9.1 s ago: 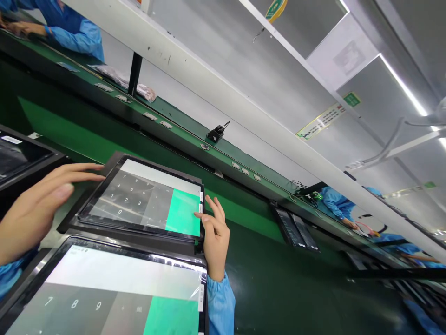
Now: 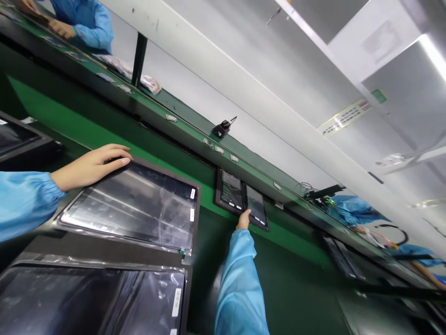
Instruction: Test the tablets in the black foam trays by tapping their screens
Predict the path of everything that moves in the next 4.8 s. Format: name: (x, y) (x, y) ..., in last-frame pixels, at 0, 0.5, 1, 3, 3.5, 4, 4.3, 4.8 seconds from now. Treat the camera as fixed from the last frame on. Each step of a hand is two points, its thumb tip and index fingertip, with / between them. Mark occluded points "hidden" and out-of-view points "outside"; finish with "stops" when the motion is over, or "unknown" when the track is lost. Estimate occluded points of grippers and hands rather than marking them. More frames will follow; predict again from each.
black foam tray with two tablets: (111, 251) (136, 248) (145, 247) (150, 234) (149, 235) (133, 241) (120, 247) (118, 255)
left hand: (129, 160)/(132, 161) (122, 151)/(132, 157) (115, 150)/(131, 157) outside unknown

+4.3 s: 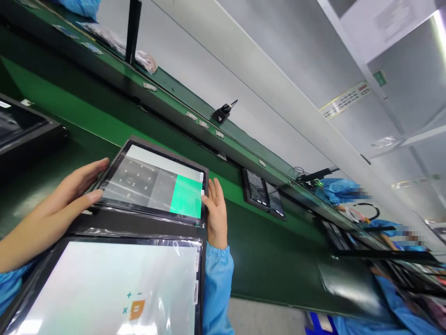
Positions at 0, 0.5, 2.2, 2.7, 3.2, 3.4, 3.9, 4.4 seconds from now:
black foam tray with two tablets: (136, 225) (145, 220) (138, 223) (135, 239) (135, 239) (136, 233) (133, 230) (136, 226)
left hand: (102, 191)/(104, 161) (117, 170)/(129, 156) unknown
right hand: (203, 194)/(214, 178) (198, 195)/(217, 175) (210, 235)/(223, 208) (188, 315)/(212, 259) (186, 321)/(214, 260) (202, 311)/(216, 258) (192, 301)/(215, 254) (200, 292)/(221, 252)

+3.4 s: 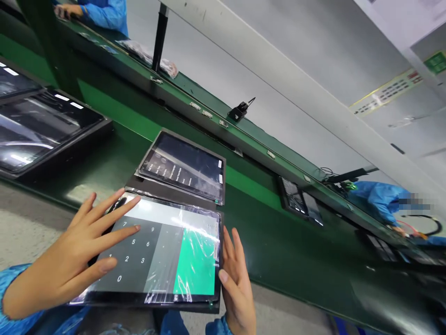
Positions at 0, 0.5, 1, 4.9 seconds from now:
black foam tray with two tablets: (174, 196) (172, 194) (172, 193) (270, 176)
black foam tray with two tablets: (31, 112) (31, 112) (31, 112) (179, 197)
right hand: (223, 265)/(234, 232) (214, 258)/(233, 229) (221, 253)/(238, 227) (255, 197)/(250, 192)

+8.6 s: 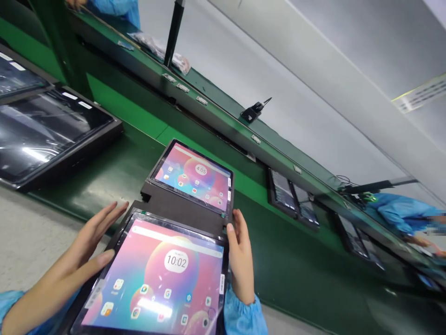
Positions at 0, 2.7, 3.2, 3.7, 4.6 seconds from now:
black foam tray with two tablets: (183, 212) (173, 212) (173, 212) (177, 214) (184, 216)
right hand: (230, 223)/(237, 209) (212, 311)/(234, 268) (213, 302)/(237, 267) (240, 219)/(250, 206) (226, 195)/(245, 180)

